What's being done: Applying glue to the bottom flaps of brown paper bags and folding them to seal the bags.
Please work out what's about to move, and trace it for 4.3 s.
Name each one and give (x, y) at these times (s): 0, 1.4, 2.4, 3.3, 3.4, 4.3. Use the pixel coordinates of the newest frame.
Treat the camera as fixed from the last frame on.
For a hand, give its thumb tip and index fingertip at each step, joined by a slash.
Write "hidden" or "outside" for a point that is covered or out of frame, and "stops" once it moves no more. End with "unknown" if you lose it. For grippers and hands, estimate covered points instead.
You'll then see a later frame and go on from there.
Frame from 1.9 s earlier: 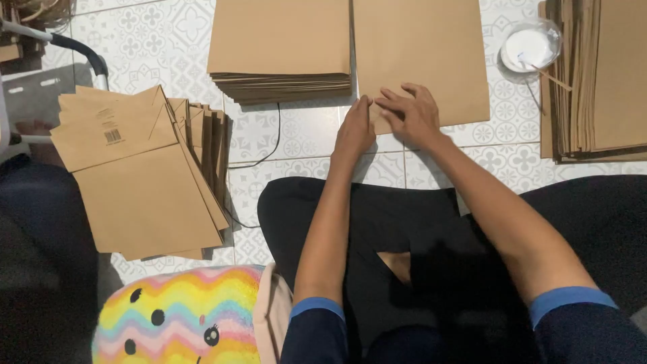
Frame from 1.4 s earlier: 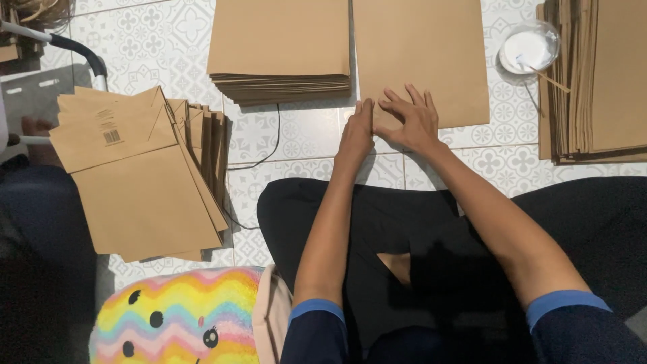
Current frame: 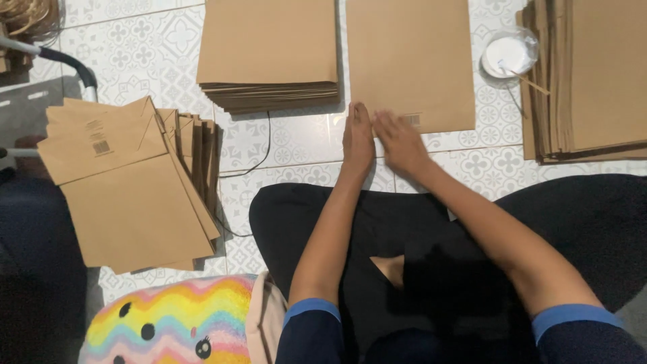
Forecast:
brown paper bag: (409, 61) (413, 60) (405, 43) (424, 39) (424, 39) (420, 49)
left hand: (369, 121)/(359, 102) (380, 127)/(359, 101) (402, 139)/(414, 112) (412, 140)/(415, 110) (412, 139)/(415, 109) (382, 119)/(366, 95)
right hand: (386, 139)/(372, 119) (423, 139)/(417, 108) (454, 141)/(444, 117) (437, 124)/(430, 98) (440, 126)/(434, 107) (442, 112)/(472, 83)

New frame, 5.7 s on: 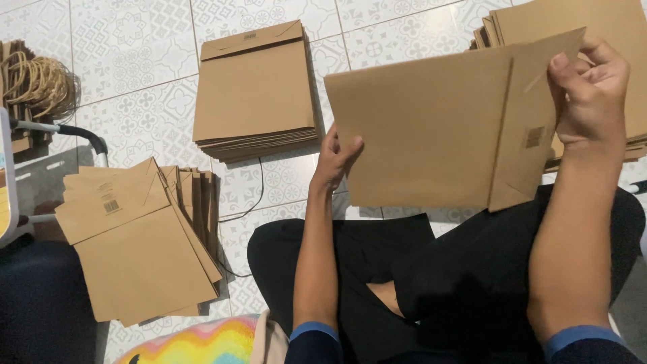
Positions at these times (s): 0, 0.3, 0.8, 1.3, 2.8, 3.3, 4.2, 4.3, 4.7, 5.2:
brown paper bag: (450, 126) (412, 112) (346, 69) (267, 65) (253, 89) (253, 94) (260, 94) (262, 93) (253, 94) (250, 81)
left hand: (359, 142)/(355, 117) (331, 134)/(329, 118) (295, 122)/(281, 117) (211, 129)/(172, 126) (218, 146)/(191, 131) (218, 147)/(195, 133) (227, 140)/(206, 127) (231, 142)/(208, 131) (230, 143)/(208, 133) (356, 130)/(354, 116)
right hand: (559, 62)/(565, 43) (486, 91)/(507, 68) (375, 140)/(383, 104) (299, 98)/(305, 57) (288, 142)/(298, 115) (286, 140)/(297, 114) (309, 151)/(302, 127) (311, 149)/(303, 128) (302, 152)/(297, 132) (454, 133)/(453, 105)

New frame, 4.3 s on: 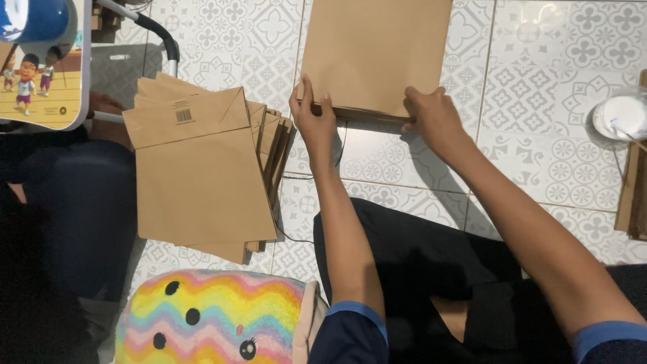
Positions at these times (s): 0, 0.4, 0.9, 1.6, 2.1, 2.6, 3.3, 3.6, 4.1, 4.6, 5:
brown paper bag: (377, 45) (369, 43) (364, 24) stops
brown paper bag: outside outside outside outside outside outside (544, 77) (520, 101) (497, 101) (496, 109) (499, 109)
left hand: (328, 96)/(306, 75) (326, 96)/(305, 77) (498, 134)/(505, 115) outside outside outside (423, 102)/(448, 91) (436, 107)/(447, 103) (446, 128)/(452, 136) (452, 179)/(451, 149) (443, 176)/(452, 164)
right hand: (410, 129)/(412, 103) (403, 132)/(409, 107) (605, 168)/(618, 134) outside outside outside (533, 150)/(513, 117) (486, 173)/(479, 150) (534, 146)/(540, 121) (636, 138)/(634, 135) (632, 134)/(643, 137)

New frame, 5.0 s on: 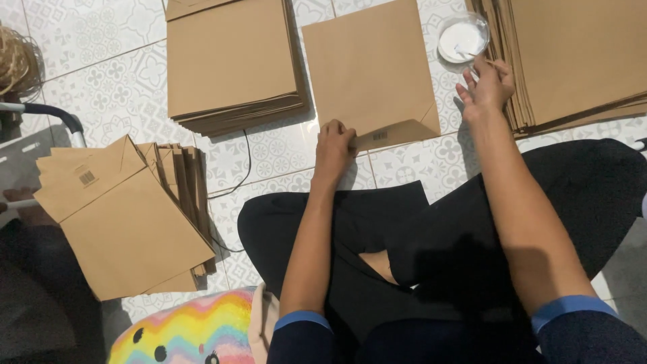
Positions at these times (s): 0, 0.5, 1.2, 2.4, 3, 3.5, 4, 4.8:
brown paper bag: (370, 78) (373, 90) (385, 81) (377, 76) (369, 67) (366, 62) (367, 65) (373, 76)
thin glue brush: (479, 60) (479, 60) (479, 60) (479, 60) (488, 48) (489, 40) (430, 69) (416, 113)
left hand: (351, 150)/(353, 138) (353, 163)/(353, 157) (347, 161)/(348, 126) (364, 158)/(343, 111) (362, 145)/(346, 111) (372, 150)/(353, 108) (368, 144)/(355, 110) (370, 142)/(358, 108)
right hand: (480, 59)/(492, 57) (471, 59)/(471, 55) (429, 91)/(433, 80) (458, 61)/(461, 63) (498, 47)/(499, 46) (505, 36)/(500, 38) (468, 58)/(468, 55) (438, 99)/(442, 95)

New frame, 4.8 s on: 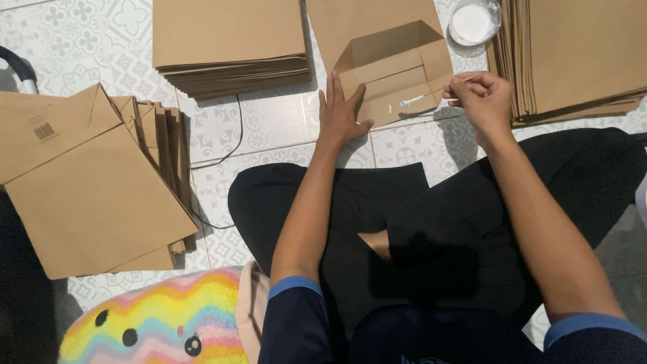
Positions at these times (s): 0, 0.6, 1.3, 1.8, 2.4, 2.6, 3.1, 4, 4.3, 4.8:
thin glue brush: (430, 94) (406, 108) (406, 107) (407, 108) (440, 97) (451, 96) (408, 109) (421, 96) stops
right hand: (456, 80)/(458, 77) (415, 98)/(419, 92) (417, 97)/(421, 93) (427, 96)/(429, 92) (457, 90)/(457, 86) (468, 86)/(468, 85) (418, 102)/(419, 101) (439, 88)/(441, 85) stops

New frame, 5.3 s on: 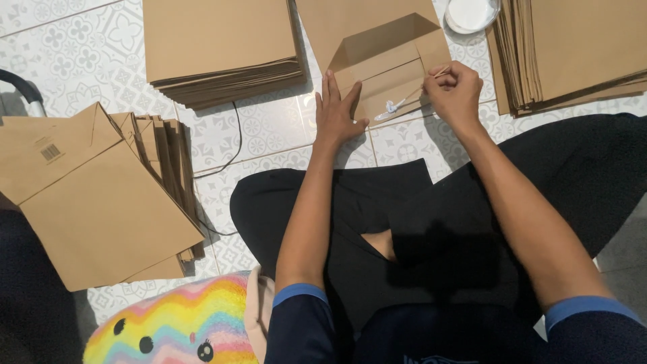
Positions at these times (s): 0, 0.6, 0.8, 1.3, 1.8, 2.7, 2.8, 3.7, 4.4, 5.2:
thin glue brush: (414, 92) (408, 97) (412, 97) (435, 87) (446, 82) (407, 87) (409, 92) (414, 92) (416, 88) (438, 85)
left hand: (365, 124)/(357, 82) (365, 124)/(357, 82) (365, 124)/(357, 82) (365, 125)/(357, 82) (363, 122)/(362, 87) (361, 124)/(368, 92) stops
right hand: (430, 81)/(430, 78) (424, 83)/(424, 77) (427, 82)/(426, 78) (448, 74)/(445, 69) (463, 66)/(460, 60) (418, 74)/(419, 75) (423, 77)/(421, 74) (424, 76)/(421, 74) (430, 75)/(430, 67) (452, 68)/(449, 62)

